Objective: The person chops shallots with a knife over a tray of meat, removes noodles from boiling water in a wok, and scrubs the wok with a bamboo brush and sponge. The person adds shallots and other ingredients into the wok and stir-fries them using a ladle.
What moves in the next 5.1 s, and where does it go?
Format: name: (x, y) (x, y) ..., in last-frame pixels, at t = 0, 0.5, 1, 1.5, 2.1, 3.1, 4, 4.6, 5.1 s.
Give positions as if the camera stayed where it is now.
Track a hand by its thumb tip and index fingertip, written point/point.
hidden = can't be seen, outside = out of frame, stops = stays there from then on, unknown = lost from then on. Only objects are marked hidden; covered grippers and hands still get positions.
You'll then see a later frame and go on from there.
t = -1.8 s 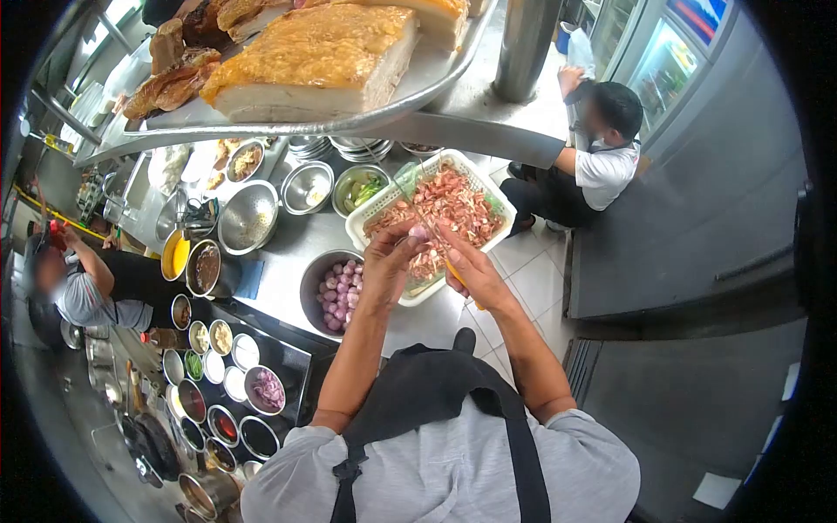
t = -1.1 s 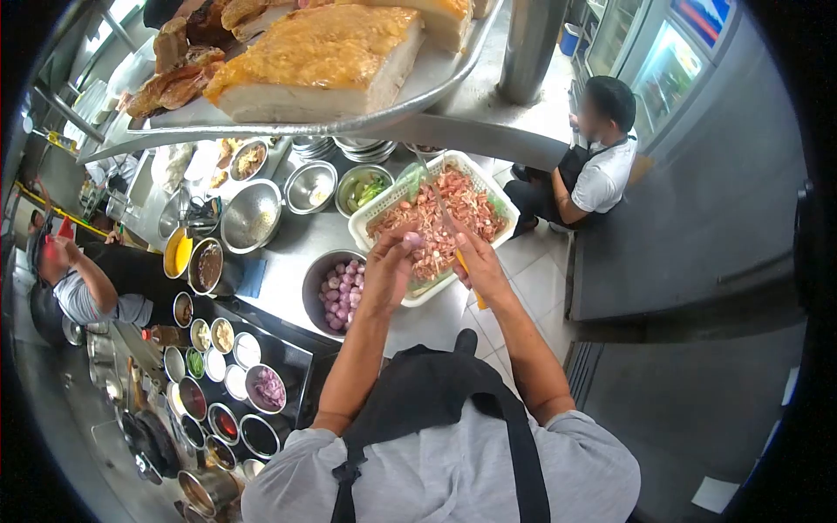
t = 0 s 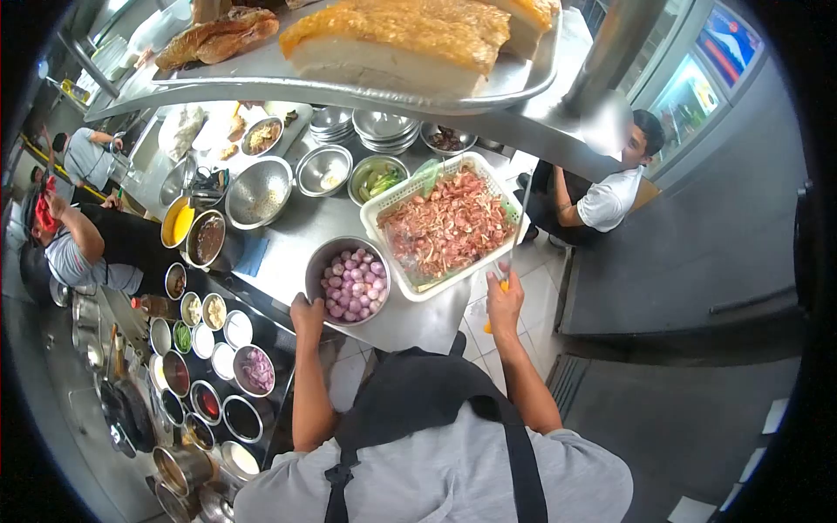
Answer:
yellow-handled knife: (511, 251) (518, 295) (528, 312) (526, 332) (531, 347) (543, 287) (504, 226) (463, 190) (463, 212)
steel pot of peeled shallots: (348, 281) (360, 245) (427, 222) (416, 227) (431, 232) (419, 237) (438, 229) stops
white plastic basket of peels: (442, 225) (442, 225) (464, 225) (462, 226) (475, 229) (458, 232) (452, 213) stops
left hand: (320, 294)/(309, 292) (314, 253)/(313, 266) (388, 235)/(391, 246) (404, 257)/(400, 249) (424, 276)/(426, 251) (408, 262)/(412, 256) (392, 266)/(379, 258) (357, 339)/(362, 341) (380, 437)/(380, 444)
right hand: (490, 271)/(501, 261) (495, 325)/(505, 311) (505, 340)/(516, 329) (508, 355)/(520, 346) (510, 369)/(522, 364) (517, 308)/(521, 303) (500, 257)/(526, 234) (494, 221)/(497, 189) (396, 358)/(401, 352)

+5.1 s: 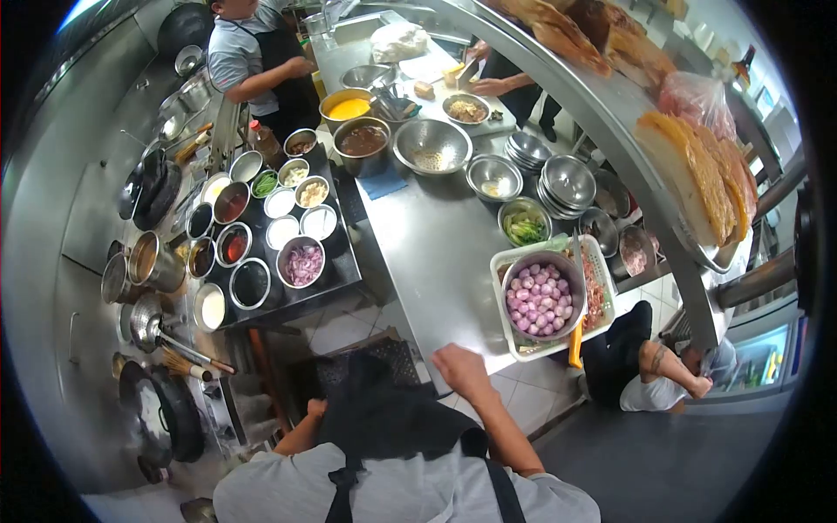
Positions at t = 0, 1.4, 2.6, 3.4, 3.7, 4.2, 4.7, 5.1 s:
long metal ladle: (180, 346) (180, 346) (180, 346) (180, 346) (168, 337) (124, 315) (122, 318) (128, 317)
small steel bowl of ingredients: (466, 109) (468, 110) (441, 213) hidden hidden hidden hidden hidden
left hand: (331, 397)/(324, 401) (306, 402)/(309, 410) (297, 405)/(303, 409) (316, 465)/(322, 470) (332, 469)/(331, 469) (304, 452)/(309, 454) (315, 442)/(318, 445) (308, 446)/(309, 449)
right hand: (435, 357)/(442, 356) (442, 113)/(442, 116) (454, 229)/(449, 231) (225, 365)/(235, 358) (205, 362)/(211, 358) (131, 318)/(132, 319) (129, 309)/(129, 311) (132, 319)/(134, 322)

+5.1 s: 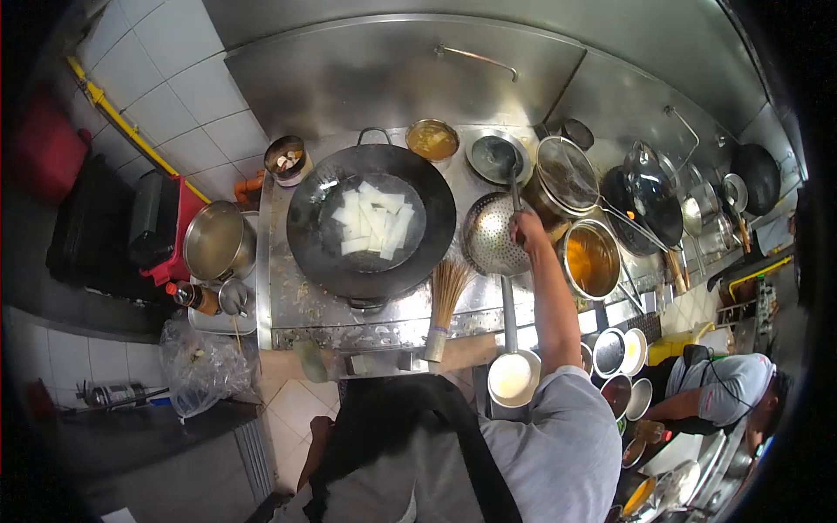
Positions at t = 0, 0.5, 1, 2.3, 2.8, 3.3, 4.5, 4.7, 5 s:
long metal ladle: (514, 190) (510, 152) (508, 184) (536, 136) (538, 146) (538, 159) (395, 259) (382, 273) (391, 282)
swivel faucet spout: (479, 59) (479, 59) (479, 59) (479, 59) (474, 62) (470, 68) (454, 75) stops
left hand: (337, 418)/(333, 418) (341, 429)/(339, 430) (343, 434)/(341, 436) (332, 424)/(327, 426) (336, 422)/(331, 422) (321, 399)/(322, 404) (311, 390)/(314, 392) (316, 400)/(320, 402) (332, 424)/(330, 425)
right hand: (515, 213)/(510, 212) (511, 182)/(512, 184) (513, 181)/(519, 183) (525, 199)/(528, 199) (533, 225)/(536, 218) (523, 249)/(528, 247) (429, 345)/(425, 310) (429, 373)/(424, 332) (441, 376)/(434, 335)

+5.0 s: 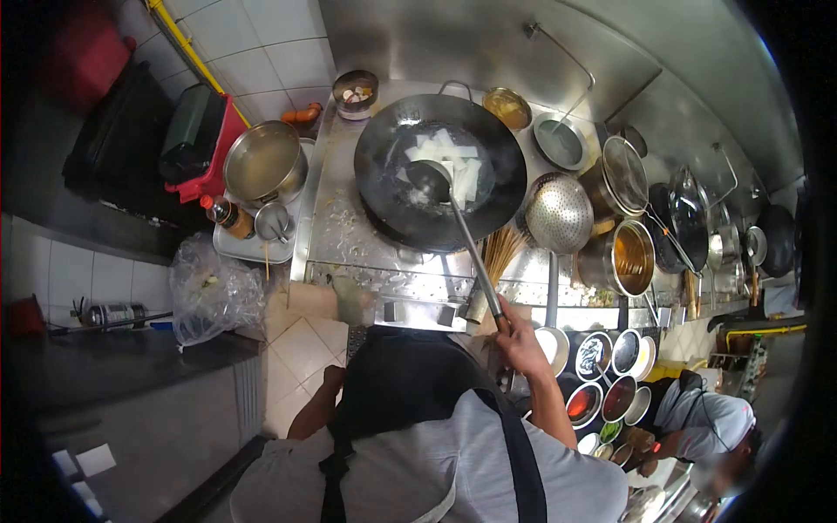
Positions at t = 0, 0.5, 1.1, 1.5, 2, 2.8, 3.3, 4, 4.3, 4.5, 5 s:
long metal ladle: (464, 230) (510, 203) (467, 228) (466, 228) (490, 212) (467, 216) (472, 223) (507, 206) (483, 222) stops
right hand: (500, 333)/(501, 290) (507, 290)/(521, 256) (496, 305)/(492, 278) (492, 335)/(494, 289) (504, 305)/(511, 265) (493, 280)/(489, 262) (497, 328)/(499, 284) (509, 294)/(522, 255) (491, 294)/(495, 261) (502, 297)/(496, 267) (498, 330)/(502, 286)

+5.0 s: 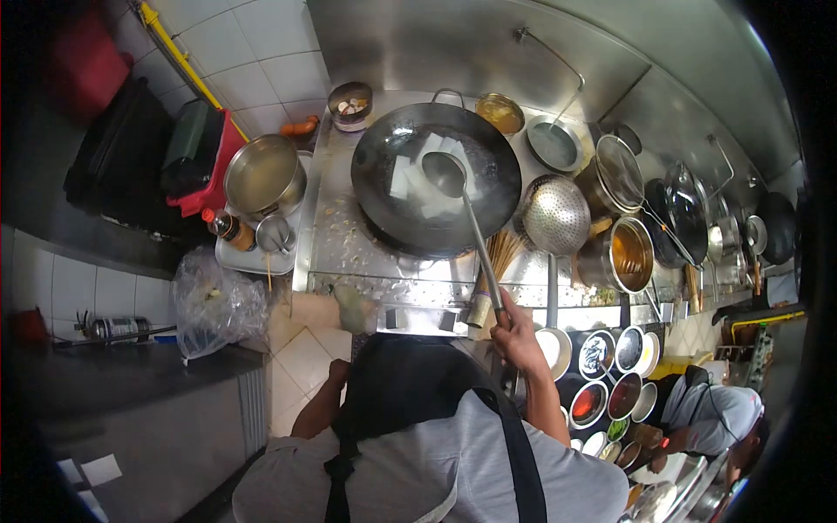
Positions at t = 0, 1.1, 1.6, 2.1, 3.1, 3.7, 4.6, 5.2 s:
long metal ladle: (475, 229) (549, 258) (538, 260) (532, 270) (523, 285) stops
left hand: (352, 367)/(348, 369) (352, 350)/(350, 355) (359, 371)/(353, 373) (337, 387)/(333, 385) (337, 374)/(334, 372) (337, 325)/(327, 318) (363, 310)/(339, 301) (363, 310)/(339, 301)
right hand: (497, 331)/(500, 288) (506, 329)/(533, 310) (491, 329)/(497, 325) (488, 326)/(493, 327) (450, 381)/(456, 381) (453, 367)/(452, 370) (451, 377)/(455, 376) (452, 377)/(455, 378)

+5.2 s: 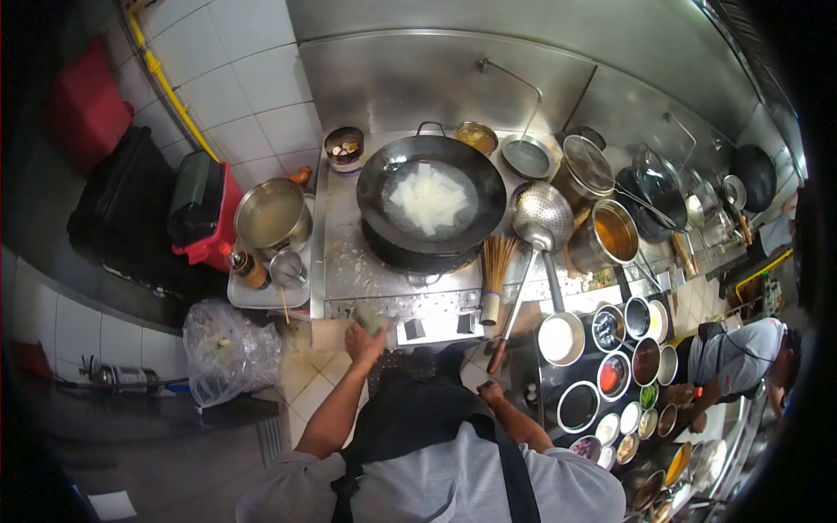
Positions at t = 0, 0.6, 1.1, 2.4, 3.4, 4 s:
long metal ladle: (524, 282) (524, 282) (524, 282) (524, 282) (547, 189) (549, 190)
right hand: (475, 385)/(479, 386) (474, 384)/(478, 384) (473, 385)/(478, 385) (476, 378)/(479, 381) (545, 219)/(546, 217) (567, 203)/(568, 205)

